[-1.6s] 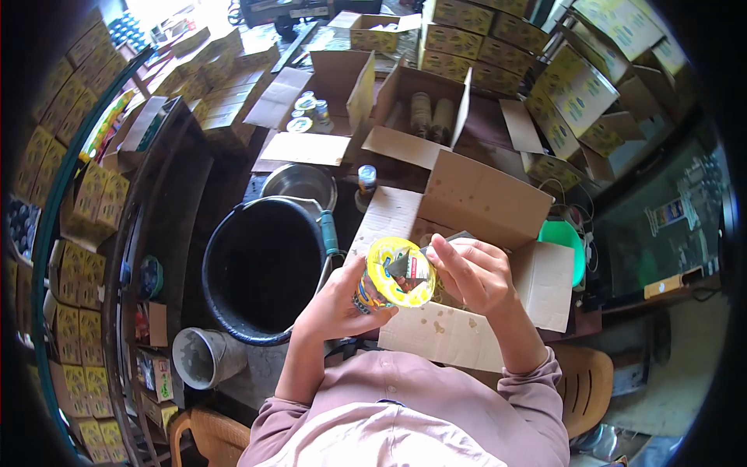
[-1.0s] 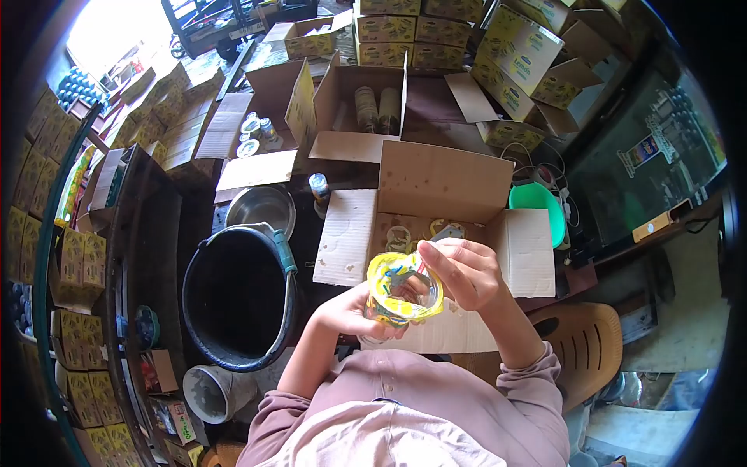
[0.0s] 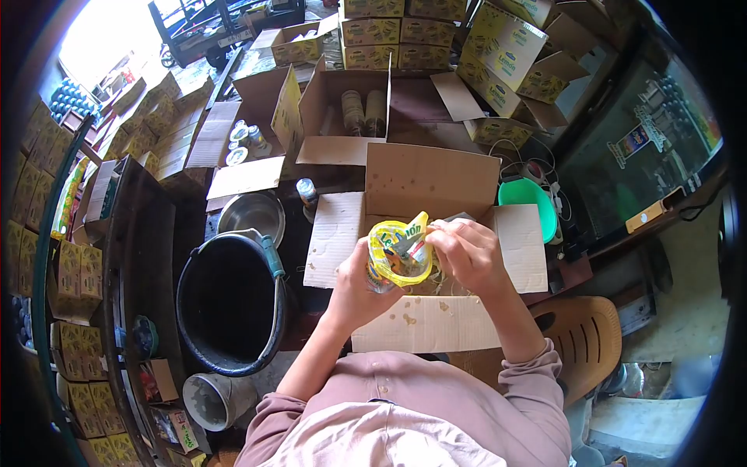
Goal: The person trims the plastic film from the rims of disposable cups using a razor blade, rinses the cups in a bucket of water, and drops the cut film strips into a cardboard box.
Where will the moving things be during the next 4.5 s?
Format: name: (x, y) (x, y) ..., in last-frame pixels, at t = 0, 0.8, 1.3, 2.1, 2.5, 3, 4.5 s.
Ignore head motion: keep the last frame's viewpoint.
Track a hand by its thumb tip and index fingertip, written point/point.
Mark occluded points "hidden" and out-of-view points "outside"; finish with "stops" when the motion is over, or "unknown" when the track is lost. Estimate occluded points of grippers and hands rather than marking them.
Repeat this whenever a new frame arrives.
clear plastic cup with yellow rim: (398, 257) (409, 276) (413, 267) (413, 263) (412, 269) (418, 278) (334, 276)
gray metal razor blade: (409, 246) (421, 274) (428, 262) (422, 257) (419, 266) hidden (421, 234)
left hand: (408, 282)/(386, 243) (404, 324)/(423, 291) (403, 308)/(409, 248) (418, 293)/(406, 245) (409, 306)/(411, 259) (410, 322)/(432, 301) (361, 292)/(324, 248)
right hand: (431, 242)/(433, 237) (435, 265)/(439, 258) (439, 261)/(440, 249) (444, 257)/(441, 240) (443, 260)/(437, 245) (438, 262)/(434, 248) (420, 250)/(423, 240)

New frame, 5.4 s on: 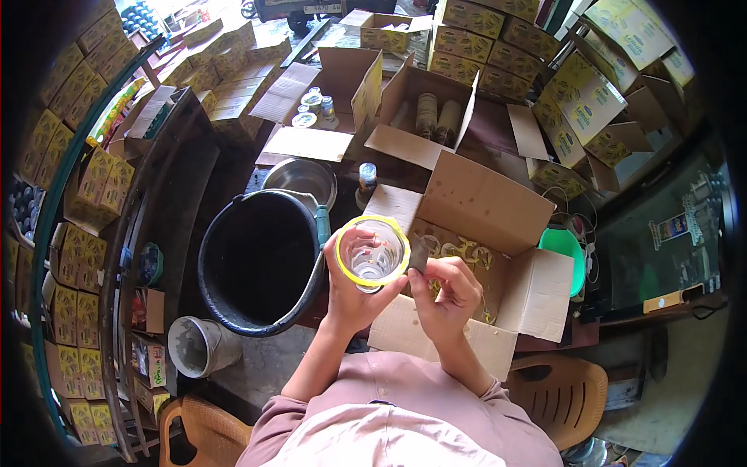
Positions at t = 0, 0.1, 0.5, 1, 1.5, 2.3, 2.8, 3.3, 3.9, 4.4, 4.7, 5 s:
clear plastic cup with yellow rim: (372, 252) (375, 253) (381, 264) (388, 273) (392, 279) (389, 273) (395, 279) (395, 279) (396, 271) (399, 273) (402, 278) (406, 282)
gray metal razor blade: (418, 259) (421, 257) (427, 262) (435, 267) (438, 262) (435, 263) (437, 261) (438, 269) (444, 268) (444, 269) (448, 266) (449, 262)
left hand: (400, 277)/(358, 232) (399, 278)/(361, 230) (408, 284)/(368, 237) (415, 292)/(376, 246) (413, 304)/(389, 251) (409, 299)/(386, 244) (405, 306)/(396, 253) (408, 303)/(396, 252) (409, 303)/(400, 246) (416, 304)/(401, 248) (417, 308)/(405, 251) (414, 312)/(410, 254)
right hand: (413, 271)/(420, 264) (416, 272)/(425, 266) (421, 274)/(430, 272) (426, 278)/(435, 274) (434, 273)/(442, 267) (431, 276)/(438, 271) (435, 277)/(440, 269) (429, 288)/(437, 284) (434, 286)/(445, 280) (437, 286)/(446, 279) (441, 283)/(451, 273) (443, 281)/(453, 274)

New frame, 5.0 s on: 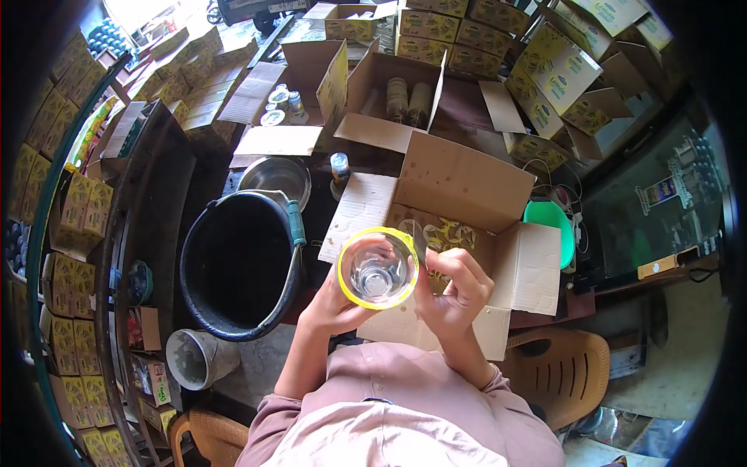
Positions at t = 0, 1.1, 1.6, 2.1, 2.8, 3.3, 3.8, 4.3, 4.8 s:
clear plastic cup with yellow rim: (378, 270) (385, 271) (389, 274) (394, 256) (404, 261) (398, 256) (399, 265) (404, 272) (399, 274)
gray metal razor blade: (420, 244) (427, 250) (430, 252) (441, 243) (446, 244) (443, 251) (445, 250) (447, 250) (439, 252)
left hand: (391, 300)/(379, 239) (399, 312)/(391, 240) (404, 310)/(395, 248) (401, 288)/(391, 233) (414, 291)/(397, 233) (412, 289)/(398, 233) (407, 297)/(397, 237) (407, 309)/(410, 248) (410, 313)/(415, 253)
right hand: (416, 265)/(425, 256) (424, 267)/(431, 257) (429, 268)/(434, 257) (434, 260)/(445, 254) (442, 260)/(448, 250) (438, 269)/(448, 264) (442, 268)/(449, 257) (444, 270)/(450, 258) (439, 269)/(444, 257)

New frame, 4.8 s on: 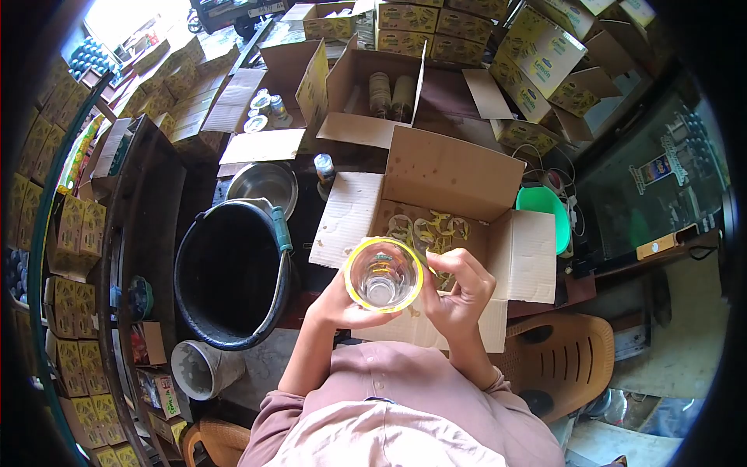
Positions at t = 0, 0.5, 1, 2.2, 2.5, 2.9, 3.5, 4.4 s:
clear plastic cup with yellow rim: (383, 276) (377, 272) (381, 256) (379, 269) (384, 276) (382, 281) (380, 272) (387, 267)
gray metal razor blade: (421, 251) (420, 250) (418, 255) (421, 257) (421, 256) (417, 256) (421, 266) (428, 257)
left hand: (397, 314)/(398, 253) (387, 306)/(390, 248) (393, 290)/(379, 234) (395, 303)/(385, 247) (396, 310)/(392, 255) (393, 314)/(394, 259) (397, 306)/(388, 247) (402, 296)/(390, 241)
right hand: (423, 268)/(426, 255) (417, 267)/(427, 259) (418, 269)/(424, 259) (419, 273)/(427, 268) (421, 274)/(427, 268) (422, 271)/(424, 264) (416, 283)/(424, 276) (428, 271)/(436, 267)

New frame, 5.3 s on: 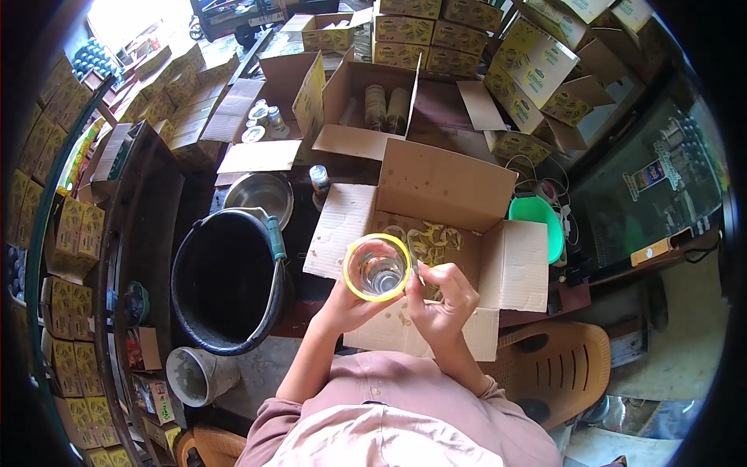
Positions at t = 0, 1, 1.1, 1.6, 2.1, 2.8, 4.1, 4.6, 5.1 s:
clear plastic cup with yellow rim: (378, 267) (384, 287) (383, 288) (376, 276) (377, 278) (375, 276) (379, 263) stops
left hand: (400, 296)/(384, 244) (391, 320)/(397, 269) (388, 321)/(399, 269) (391, 305)/(376, 248) (394, 310)/(380, 252) (394, 309)/(376, 250) (386, 294)/(382, 236) (393, 295)/(380, 236) (394, 293)/(378, 238)

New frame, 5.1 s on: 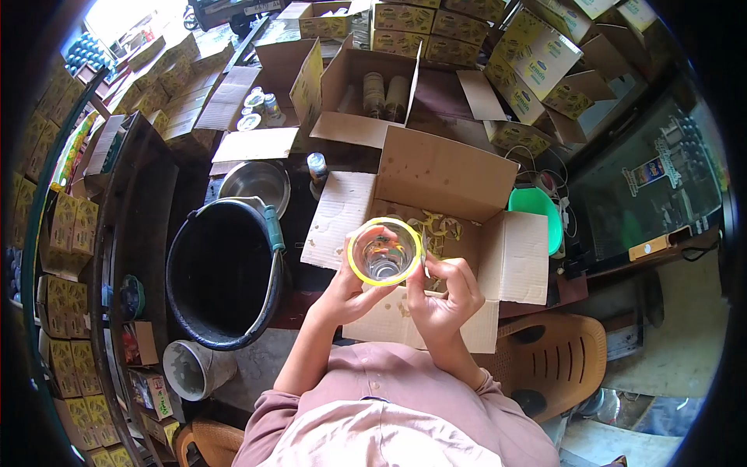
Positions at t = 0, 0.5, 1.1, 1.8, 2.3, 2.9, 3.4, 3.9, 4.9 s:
clear plastic cup with yellow rim: (385, 252) (385, 255) (376, 260) (385, 272) (382, 263) (384, 262) (384, 265) (386, 265) (390, 256)
gray metal razor blade: (424, 250) (432, 236) (424, 251) (423, 248) (421, 254) (424, 257) (426, 255) (433, 249) (431, 249)
left hand: (398, 285)/(382, 228) (396, 290)/(386, 229) (404, 293)/(379, 230) (402, 305)/(397, 245) (395, 294)/(384, 233) (401, 299)/(382, 235) (402, 299)/(383, 242) (402, 303)/(390, 237) (403, 287)/(386, 237)
right hand: (416, 265)/(427, 265) (426, 255)/(434, 250) (420, 268)/(429, 265) (421, 268)/(427, 259) (414, 274)/(426, 269) (416, 276)/(426, 270) (416, 273)/(428, 272) (424, 268)/(434, 265) (424, 267)/(435, 264)

